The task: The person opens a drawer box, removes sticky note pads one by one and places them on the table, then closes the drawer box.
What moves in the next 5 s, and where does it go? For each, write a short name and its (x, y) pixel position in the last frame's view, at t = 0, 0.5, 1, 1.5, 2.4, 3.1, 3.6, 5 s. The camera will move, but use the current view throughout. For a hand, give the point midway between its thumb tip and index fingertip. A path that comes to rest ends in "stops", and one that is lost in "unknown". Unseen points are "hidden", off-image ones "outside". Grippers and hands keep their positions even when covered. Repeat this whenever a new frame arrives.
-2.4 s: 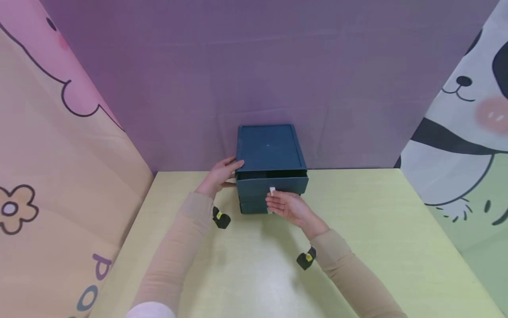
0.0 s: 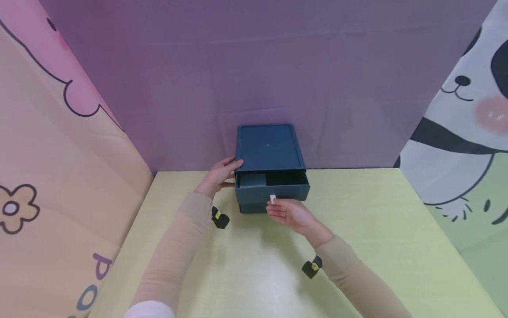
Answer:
dark blue drawer with white pull tab: (272, 188) (272, 189) (273, 190) (272, 190) (272, 193) (272, 194) stops
right hand: (270, 203) (271, 203) (272, 204) (272, 206) (270, 211) (271, 213) (272, 214) (272, 220)

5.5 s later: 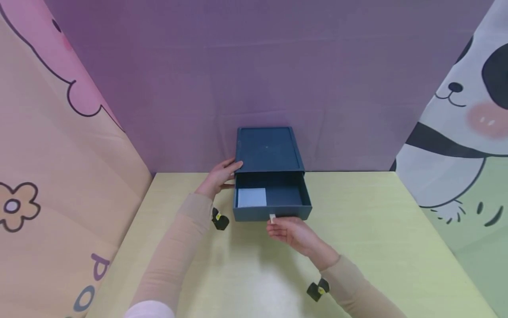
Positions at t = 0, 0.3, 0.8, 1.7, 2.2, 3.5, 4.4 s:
right hand: (271, 223) (270, 224) (269, 227) (272, 231) (271, 233) (272, 239) (265, 258)

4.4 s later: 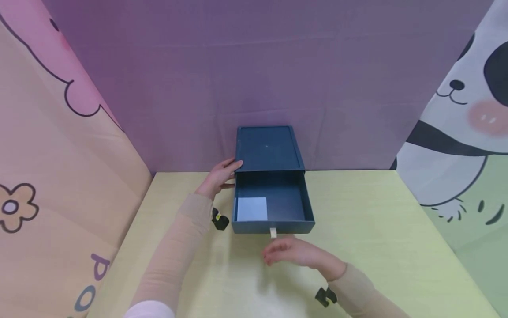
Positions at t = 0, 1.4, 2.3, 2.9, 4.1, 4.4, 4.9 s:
right hand: (265, 257) (260, 184) (259, 199) (264, 203) stops

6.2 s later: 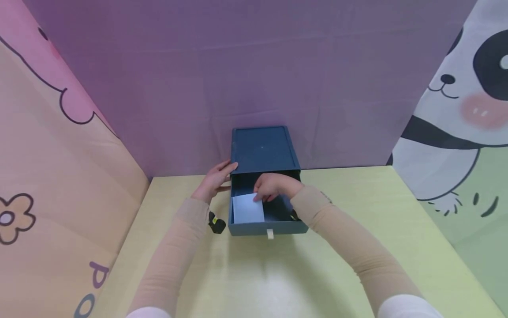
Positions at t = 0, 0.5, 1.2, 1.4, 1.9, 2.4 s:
light blue sticky note pad: (248, 208) (249, 205) (249, 193) (249, 190) (259, 184) (277, 187)
right hand: (256, 199) (253, 193) (254, 181) (254, 178) (263, 172) (281, 174)

